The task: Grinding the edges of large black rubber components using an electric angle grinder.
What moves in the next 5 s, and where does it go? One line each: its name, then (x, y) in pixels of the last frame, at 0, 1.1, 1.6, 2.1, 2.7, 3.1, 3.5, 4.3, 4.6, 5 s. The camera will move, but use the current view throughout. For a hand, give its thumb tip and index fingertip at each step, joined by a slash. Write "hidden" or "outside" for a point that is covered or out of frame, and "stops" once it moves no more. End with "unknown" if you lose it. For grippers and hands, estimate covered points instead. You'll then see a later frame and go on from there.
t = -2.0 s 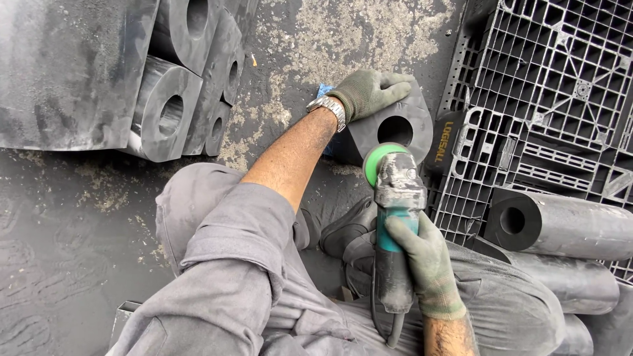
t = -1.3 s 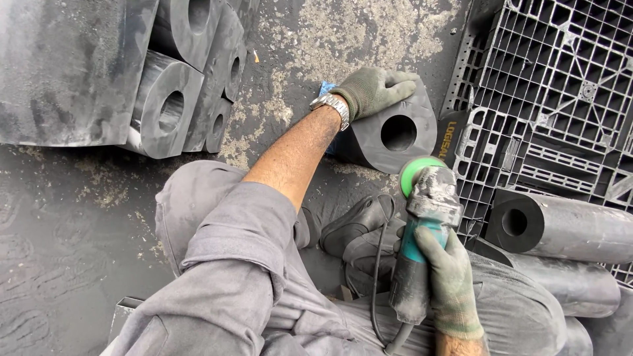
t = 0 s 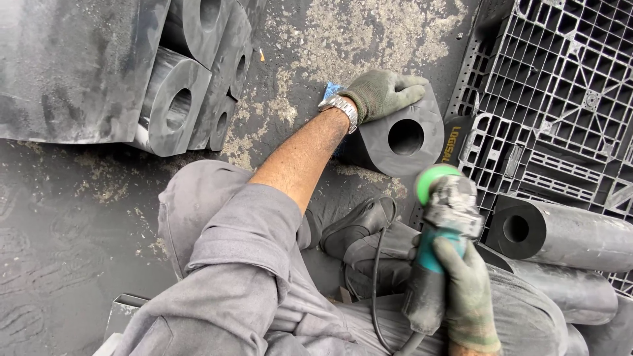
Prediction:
teal angle grinder with green disc: (440, 247) (416, 235) (408, 225) (409, 217) (453, 250) (432, 251) (403, 233) (426, 241) (401, 221) (408, 214)
left hand: (422, 94)/(420, 83) (421, 94)/(419, 90) (421, 94)/(421, 86) (419, 93)/(419, 85) (391, 139)/(351, 87) (387, 129)/(407, 91) (391, 128)/(408, 91) (394, 127)/(409, 89) (407, 116)/(410, 85) (399, 79)/(404, 67)
right hand: (439, 241)/(428, 227) (404, 229)/(401, 227) (394, 220)/(394, 214) (398, 210)/(397, 205) (454, 238)/(440, 234) (426, 239)/(419, 235) (392, 229)/(393, 222) (416, 229)/(412, 222) (390, 214)/(394, 208) (398, 207)/(396, 202)

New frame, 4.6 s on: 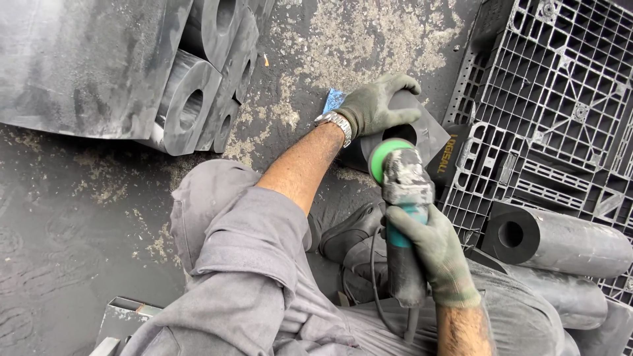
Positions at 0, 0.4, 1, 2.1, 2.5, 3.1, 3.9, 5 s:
teal angle grinder with green disc: (405, 220) (413, 213) (413, 223) (429, 234) (442, 236) (412, 231) (439, 229) (460, 235)
left hand: (413, 119)/(417, 90) (406, 84)/(411, 72) (406, 86)/(407, 76) (391, 128)/(422, 86) (392, 130)/(423, 90) (393, 132)/(422, 89) (395, 131)/(423, 89) (387, 127)/(396, 91)
right hand: (396, 212)/(398, 207) (403, 205)/(401, 201) (406, 216)/(402, 213) (424, 222)/(419, 221) (436, 223)/(431, 221) (405, 229)/(405, 222) (434, 214)/(429, 213) (463, 222)/(452, 219)

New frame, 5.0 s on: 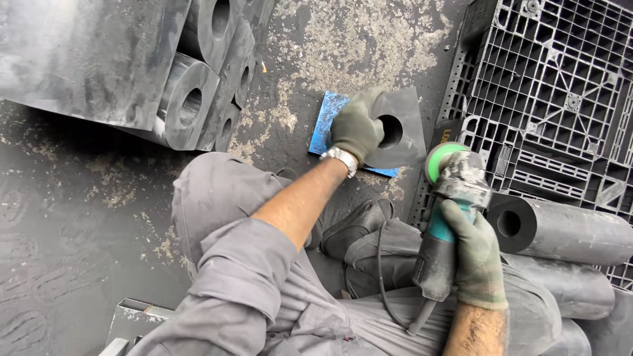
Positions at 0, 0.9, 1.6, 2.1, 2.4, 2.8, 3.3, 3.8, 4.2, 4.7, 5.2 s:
teal angle grinder with green disc: (448, 218) (433, 208) (428, 206) (426, 205) (435, 198) (430, 203) (415, 208) (415, 225) (408, 226) (417, 232) (416, 229)
left hand: (375, 121)/(381, 87) (381, 122)/(408, 96) (381, 121)/(407, 95) (380, 121)/(406, 95) (381, 122)/(407, 95) (403, 108)/(404, 98) (399, 97)/(401, 97) stops
right hand: (449, 204)/(441, 204) (426, 197)/(422, 198) (420, 196)/(418, 196) (418, 195)/(415, 195) (427, 187)/(426, 185) (422, 192)/(419, 193) (406, 199)/(403, 198) (407, 215)/(403, 215) (402, 219)/(399, 220) (414, 223)/(406, 225) (409, 219)/(404, 221)

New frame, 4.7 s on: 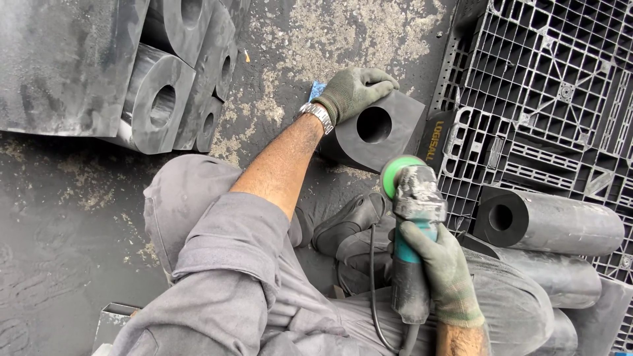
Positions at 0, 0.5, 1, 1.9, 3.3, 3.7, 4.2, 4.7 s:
teal angle grinder with green disc: (413, 235) (412, 233) (401, 226) (489, 268) (465, 254) (466, 255) (449, 239) (435, 229)
black D-shaped rubber block with hole: (373, 129) (374, 128) (373, 126) (389, 141) (391, 134) (393, 140) (383, 118) (380, 137)
left hand: (391, 88)/(393, 87) (391, 87)/(394, 85) (393, 87)/(395, 86) (406, 247)/(420, 208) (417, 182)/(424, 133) (373, 233)/(370, 197) (367, 106)/(379, 61) (394, 127)/(417, 104)
right hand: (410, 227)/(402, 228) (405, 223)/(400, 223) (396, 219)/(394, 215) (510, 256)/(486, 245) (479, 239)/(459, 232) (477, 241)/(457, 237) (454, 228)/(439, 223) (433, 216)/(426, 217)

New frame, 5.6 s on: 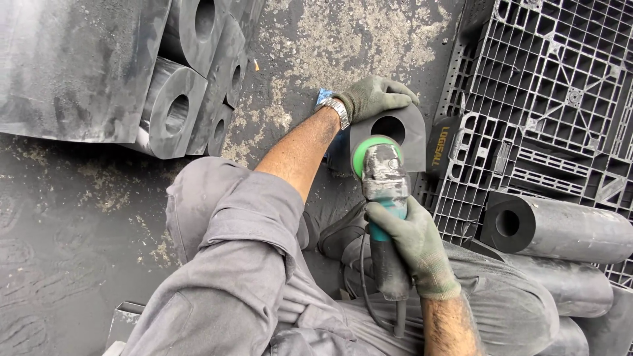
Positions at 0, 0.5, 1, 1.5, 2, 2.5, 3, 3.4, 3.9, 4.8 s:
teal angle grinder with green disc: (386, 213) (386, 208) (492, 257) (494, 279) (490, 265) (459, 253) (382, 178) (341, 145) (377, 151) (347, 144)
black D-shaped rubber block with hole: (384, 133) (385, 132) (391, 137) (413, 137) (441, 122) (380, 144) (381, 149) (381, 154) stops
left hand: (410, 103)/(415, 103) (410, 103)/(414, 103) (420, 104)/(421, 102) (363, 144)/(383, 132) (433, 181)/(424, 140) (348, 105)/(334, 120) (338, 158)/(324, 141) (332, 164)/(323, 145) (339, 165)/(322, 148) (334, 167)/(319, 148)
right hand: (378, 208)/(380, 203) (377, 203)/(381, 199) (512, 245)/(491, 236) (521, 270)/(493, 260) (503, 251)/(480, 251) (462, 252)/(448, 247) (378, 171)/(377, 174) (335, 132)/(336, 139) (376, 136)/(368, 144) (344, 131)/(340, 138)

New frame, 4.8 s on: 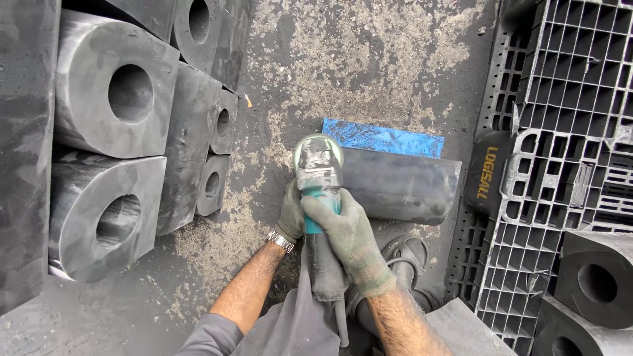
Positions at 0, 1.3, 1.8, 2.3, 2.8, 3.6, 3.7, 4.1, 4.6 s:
teal angle grinder with green disc: (321, 210) (487, 236) (490, 236) (475, 237) (462, 232) (334, 250) (329, 250) (328, 248) (389, 243)
black D-shaped rubber block with hole: (384, 185) (374, 183) (360, 158) (361, 162) (364, 170) (366, 134) stops
left hand: (329, 206)/(313, 181) (317, 173)/(314, 171) (305, 137)/(309, 148) (307, 161)/(303, 158) (302, 130)/(312, 136) (297, 107)/(302, 115) (297, 106)/(304, 114) (302, 109)/(299, 111) (301, 108)/(304, 109)
right hand: (311, 201)/(317, 196) (506, 224)/(480, 217) (509, 227)/(484, 218) (490, 228)/(469, 217) (471, 229)/(456, 218) (322, 259)/(329, 233) (317, 259)/(325, 234) (317, 255)/(325, 235) (384, 241)/(383, 233)

